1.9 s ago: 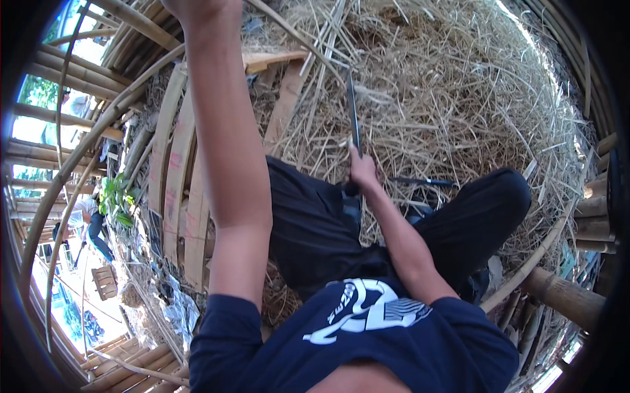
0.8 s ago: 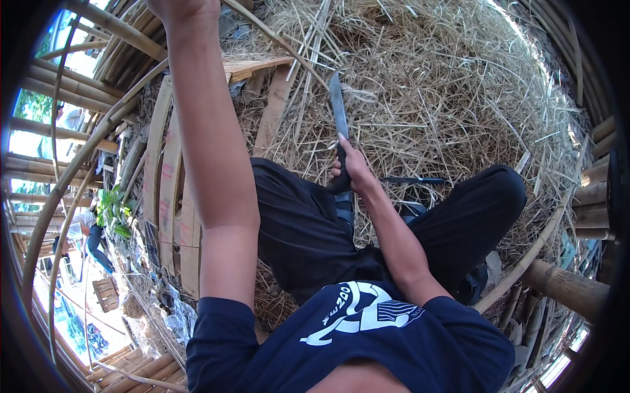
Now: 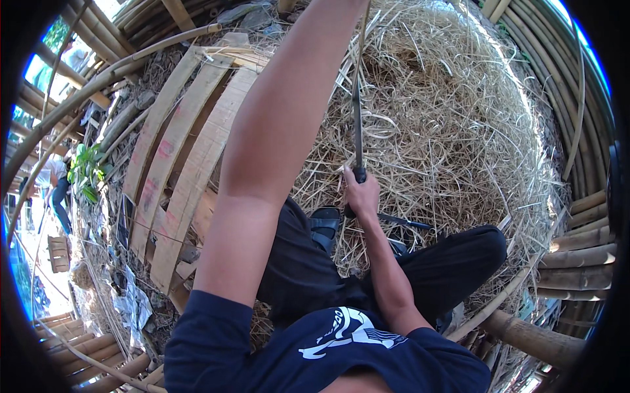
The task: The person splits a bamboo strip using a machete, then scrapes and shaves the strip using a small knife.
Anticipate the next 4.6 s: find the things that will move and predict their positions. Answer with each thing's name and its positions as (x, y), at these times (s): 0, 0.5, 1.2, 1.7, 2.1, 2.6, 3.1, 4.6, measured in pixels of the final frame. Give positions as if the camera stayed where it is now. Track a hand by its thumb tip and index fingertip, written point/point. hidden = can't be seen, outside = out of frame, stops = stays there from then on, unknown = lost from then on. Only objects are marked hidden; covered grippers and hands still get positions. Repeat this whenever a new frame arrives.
machete with black handle: (358, 145) (342, 165) (363, 157) (373, 143) (351, 164) (358, 135) (346, 161) (350, 166)
long thin bamboo strip: (366, 18) (368, 19) (370, 22) (334, 12) (340, 5) (345, 18) (338, 37) outside
right hand: (348, 166)/(352, 185) (343, 173)/(347, 190) (369, 166)/(357, 182) (361, 162)/(363, 177) (345, 179)/(347, 192) (351, 151)/(353, 167) (346, 175)/(353, 186) (345, 183)/(344, 201)

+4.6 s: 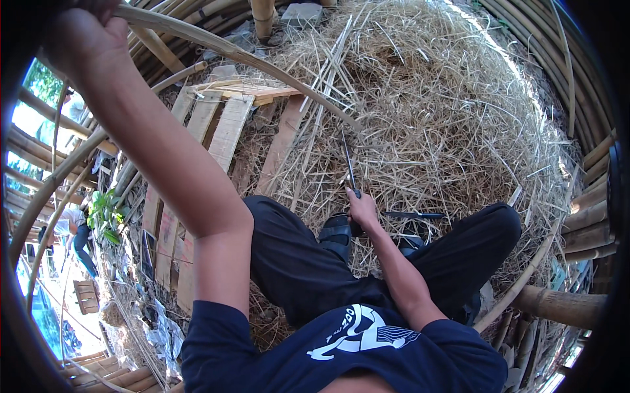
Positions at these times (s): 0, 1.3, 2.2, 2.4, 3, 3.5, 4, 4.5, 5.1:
machete with black handle: (350, 172) (336, 132) (352, 181) (380, 187) (349, 165) (344, 131) (339, 139) (346, 166) (341, 161)
long thin bamboo strip: (202, 37) (277, 29) (275, 22) (279, 35) (284, 36) (295, 56) (287, 52) (290, 52) (288, 61)
right hand: (348, 188)/(351, 206) (344, 181)/(346, 197) (356, 214)/(367, 232) (369, 221)/(378, 232) (349, 201)/(353, 206) (340, 180)/(345, 183) (340, 182)/(344, 186) (341, 194)/(342, 201) (339, 194)/(342, 199)

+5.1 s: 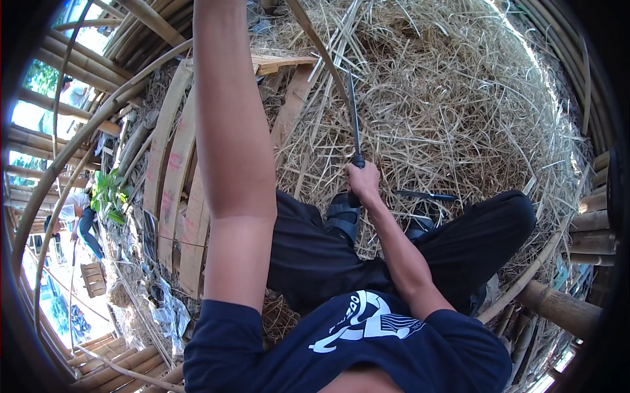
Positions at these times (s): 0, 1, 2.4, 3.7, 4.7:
long thin bamboo strip: (302, 18) (319, 20) outside (312, 0) outside

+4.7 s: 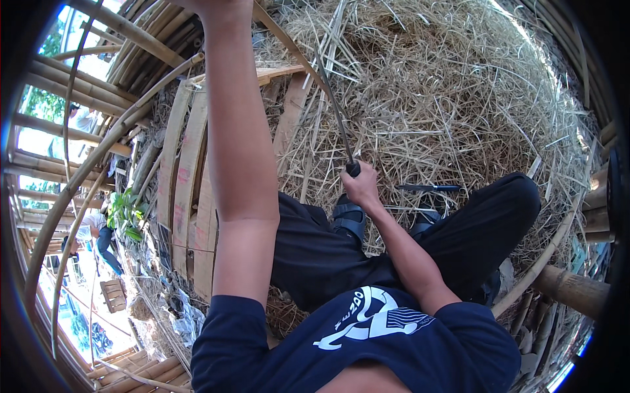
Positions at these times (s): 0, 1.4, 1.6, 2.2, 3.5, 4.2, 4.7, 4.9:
machete with black handle: (343, 130) (371, 111) (361, 111) stops
long thin bamboo strip: (270, 22) hidden (159, 73) (209, 163) hidden (367, 130) (364, 153) (374, 156)
small knife: (429, 188) (429, 188) (429, 188) (418, 154) (216, 93) (457, 141) (440, 184) (441, 185)
right hand: (345, 173)/(349, 174) (384, 135)/(392, 128) (423, 175)/(427, 169) (423, 153)/(420, 156) (170, 128)/(200, 103) (418, 112)/(416, 123) (427, 185)/(444, 207) (423, 186)/(445, 198)

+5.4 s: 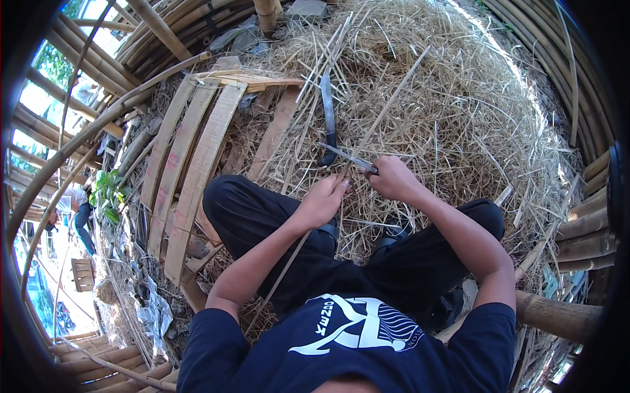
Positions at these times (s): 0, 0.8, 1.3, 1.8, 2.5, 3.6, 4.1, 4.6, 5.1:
long thin bamboo strip: (343, 175) (342, 211) (321, 186) (334, 220) (303, 185) (306, 193) (289, 190) (300, 196) (297, 201)
small knife: (364, 165) (420, 125) (340, 182) (401, 127) (338, 174) (332, 186) (327, 161) (328, 182) (326, 183)
left hand: (346, 181)/(346, 189) (337, 218)/(332, 221) (323, 194)/(316, 199) (330, 230)/(325, 235) (308, 191)/(304, 198) (306, 201)/(299, 205) (294, 199)/(291, 208) (305, 199)/(300, 207) (300, 214)/(296, 224)
right hand: (366, 175)/(379, 179) (412, 140)/(417, 143) (346, 190)/(354, 190) (393, 142)/(400, 144) (335, 182)/(351, 184) (335, 186)/(342, 188) (335, 162)/(342, 172) (329, 186)/(338, 188) (339, 173)/(350, 173)

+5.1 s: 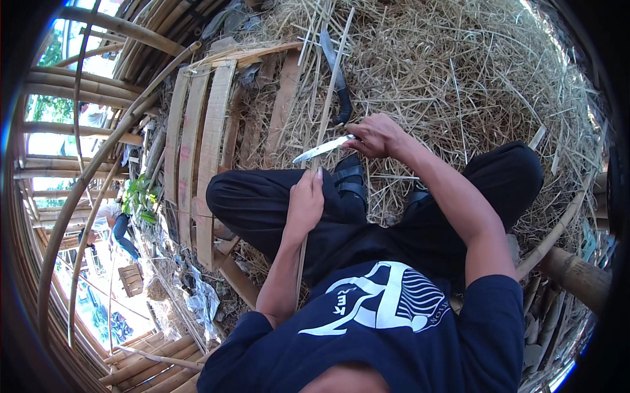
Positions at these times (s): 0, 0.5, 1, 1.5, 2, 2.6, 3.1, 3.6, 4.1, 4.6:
long thin bamboo strip: (315, 165) (300, 166) (305, 162) (300, 185) (316, 158) (315, 188) (310, 177) (319, 177) (328, 214) (346, 168)
small knife: (341, 141) (335, 121) (349, 141) (366, 74) (337, 150) (421, 52) (359, 94) (344, 155) (420, 57) (368, 91)
left hand: (319, 179)/(318, 189) (308, 176)/(307, 185) (317, 173)/(312, 179) (303, 197)/(303, 205) (318, 170)/(313, 175) (314, 203)/(310, 208) (311, 187)/(306, 193) (323, 185)/(319, 194) (327, 228)/(324, 235) (339, 203)/(341, 211)
right hand: (357, 129)/(370, 127) (345, 123)/(358, 124) (354, 138)/(369, 139) (369, 79)/(379, 95) (345, 155)/(361, 149) (416, 60)/(423, 74) (369, 102)/(380, 110) (350, 158)/(363, 156) (417, 60)/(427, 77) (349, 108)/(358, 120)

